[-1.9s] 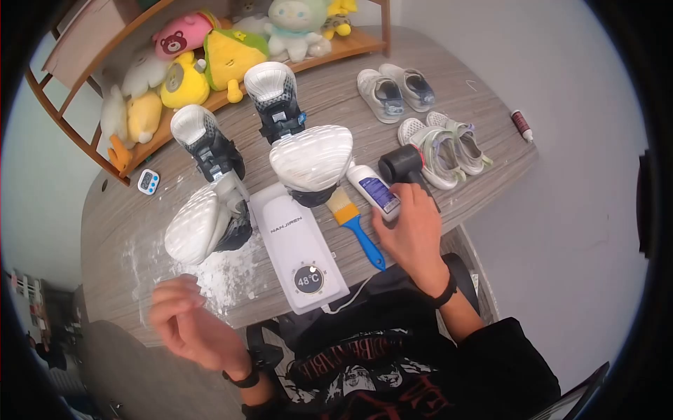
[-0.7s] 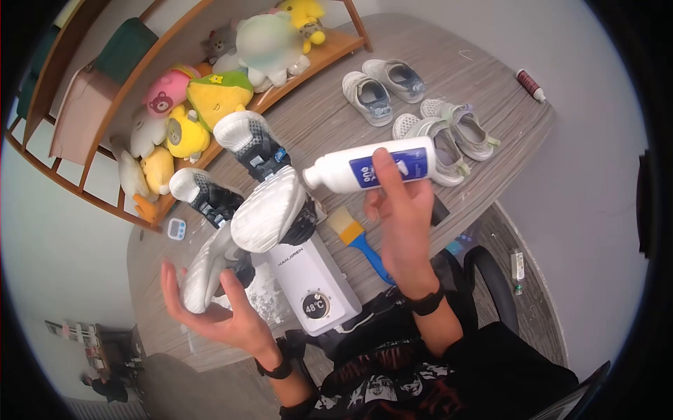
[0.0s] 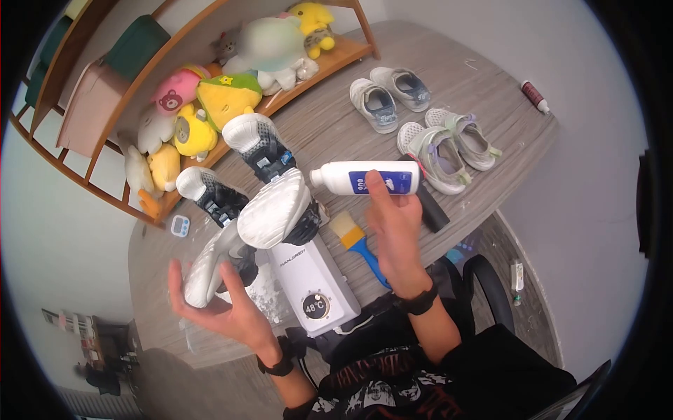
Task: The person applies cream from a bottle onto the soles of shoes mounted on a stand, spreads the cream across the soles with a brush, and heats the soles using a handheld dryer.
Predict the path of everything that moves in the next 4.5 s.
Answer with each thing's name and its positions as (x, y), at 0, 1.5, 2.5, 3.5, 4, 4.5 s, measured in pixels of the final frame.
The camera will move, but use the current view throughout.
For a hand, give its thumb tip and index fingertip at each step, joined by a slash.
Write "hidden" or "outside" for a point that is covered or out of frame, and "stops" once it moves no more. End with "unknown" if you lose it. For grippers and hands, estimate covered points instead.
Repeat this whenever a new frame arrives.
white cream bottle with blue label: (368, 178) (333, 312) (325, 305) (399, 222) (274, 315) (262, 290)
left hand: (218, 266)/(175, 270) (281, 281)/(283, 308) (284, 285)/(281, 312) stops
right hand: (372, 176)/(373, 179) (311, 320)/(341, 309) (312, 316)/(320, 291) (381, 223)/(416, 193) (281, 327)/(266, 319) (267, 298)/(251, 287)

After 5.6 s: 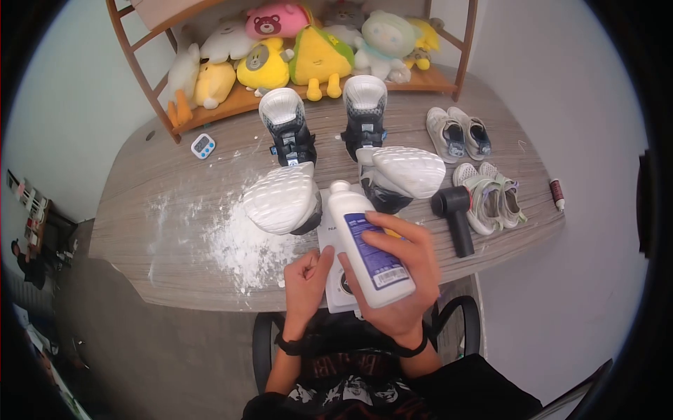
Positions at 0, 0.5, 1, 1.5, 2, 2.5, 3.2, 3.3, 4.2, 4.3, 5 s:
white cream bottle with blue label: (369, 245) (360, 226) (379, 229) (385, 261) (344, 290) (347, 287) (374, 233) (377, 237) (333, 280) (341, 280) (310, 315)
left hand: (328, 251)/(311, 278) (327, 250)/(313, 278) (327, 248)/(312, 278) (326, 253)/(321, 274) (324, 262)/(320, 260) (320, 263)/(318, 253) (327, 249)/(314, 278) (327, 249)/(314, 277) (322, 258)/(321, 256) (319, 256)/(322, 256) (331, 266)/(328, 272)
right hand: (352, 264)/(370, 230) (353, 252)/(363, 213) (363, 252)/(388, 215) (372, 278)/(403, 238) (335, 316)/(347, 279) (351, 311)/(348, 280) (368, 251)/(380, 218) (369, 253)/(383, 219) (340, 298)/(334, 266) (347, 299)/(342, 266) (319, 333)/(303, 317)

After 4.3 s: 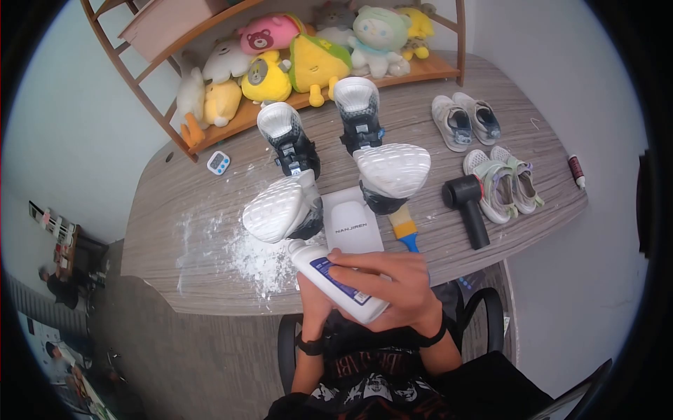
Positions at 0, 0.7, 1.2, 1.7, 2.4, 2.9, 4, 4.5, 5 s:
white cream bottle with blue label: (336, 281) (302, 314) (235, 306) (235, 276) (244, 279) (249, 304) (350, 68) (328, 109) (328, 112)
left hand: (330, 258)/(334, 258) (343, 267)/(342, 273) (331, 269)/(317, 296) (335, 280)/(324, 304) (343, 278)/(330, 301) (343, 259)/(322, 281) (335, 252)/(320, 279) stops
right hand: (346, 299)/(333, 269) (315, 331)/(291, 316) (251, 323)/(217, 324) (249, 303)/(223, 284) (259, 297)/(227, 285) (262, 329)/(231, 321) (339, 87)/(350, 51) (320, 128)/(332, 99) (320, 129)/(331, 101)

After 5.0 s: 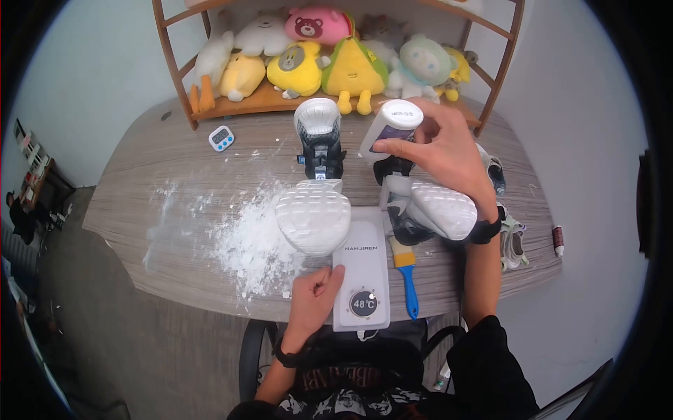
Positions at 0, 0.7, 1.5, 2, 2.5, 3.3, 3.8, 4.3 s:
white cream bottle with blue label: (390, 131) (440, 138) (420, 112) (435, 123) (486, 122) (478, 132) (471, 140) (466, 158)
right hand: (381, 146)/(393, 120) (434, 155)/(437, 121) (410, 134)/(411, 101) (429, 142)/(432, 114) (475, 143)/(473, 117) (480, 153)/(473, 133) (473, 160)/(465, 142) (472, 178)/(464, 159)

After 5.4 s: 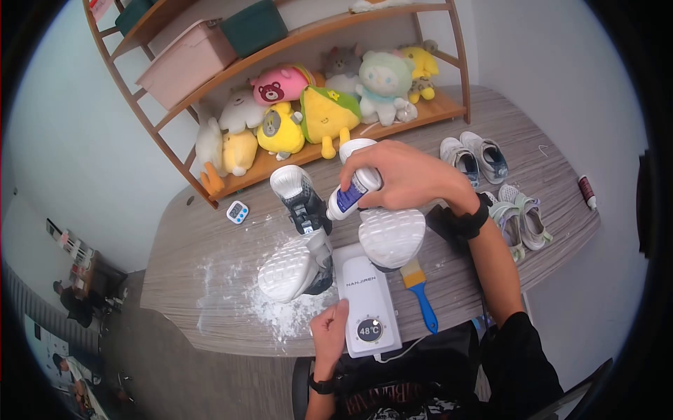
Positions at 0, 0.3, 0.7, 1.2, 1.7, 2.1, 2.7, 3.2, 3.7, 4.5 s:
white cream bottle with blue label: (352, 193) (351, 191) (343, 180) (337, 171) (330, 170) (327, 173) (327, 185) (310, 191) (271, 194) (228, 209)
right hand: (367, 201)/(353, 185) (366, 201)/(350, 185) (359, 189)/(345, 173) (355, 181)/(341, 165) (351, 181)/(336, 162) (343, 186)/(333, 163) (338, 195)/(329, 171) (330, 207)/(315, 181) (282, 206)/(274, 184) (230, 212)/(221, 188)

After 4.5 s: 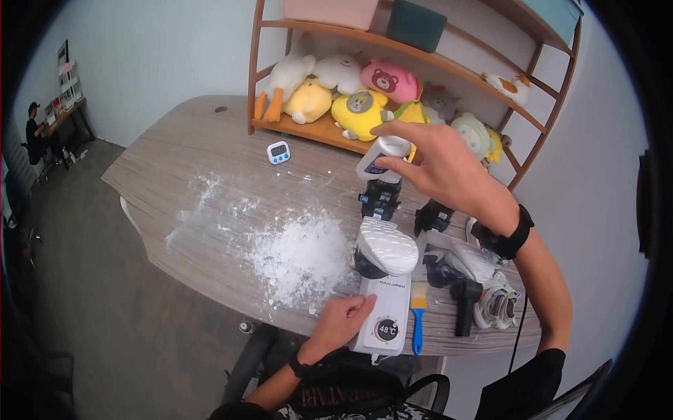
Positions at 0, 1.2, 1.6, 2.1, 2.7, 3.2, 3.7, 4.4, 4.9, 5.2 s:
white cream bottle with blue label: (381, 159) (335, 191) (341, 173) (359, 186) (398, 186) (413, 189) (440, 200) (465, 215) (461, 214) (463, 208)
left hand: (372, 298)/(352, 316) (372, 299)/(352, 315) (373, 300)/(353, 315) (372, 299)/(353, 315) (359, 269)/(344, 293) (318, 153)/(310, 181) (360, 184)/(347, 203) (372, 203)/(363, 215) (371, 203)/(354, 215) (368, 204)/(353, 217)
right hand: (386, 164)/(384, 136) (330, 185)/(320, 167) (336, 177)/(321, 155) (359, 186)/(344, 161) (409, 189)/(393, 159) (419, 196)/(412, 165) (463, 212)/(464, 188) (479, 227)/(478, 209) (471, 229)/(469, 212) (471, 224)/(470, 206)

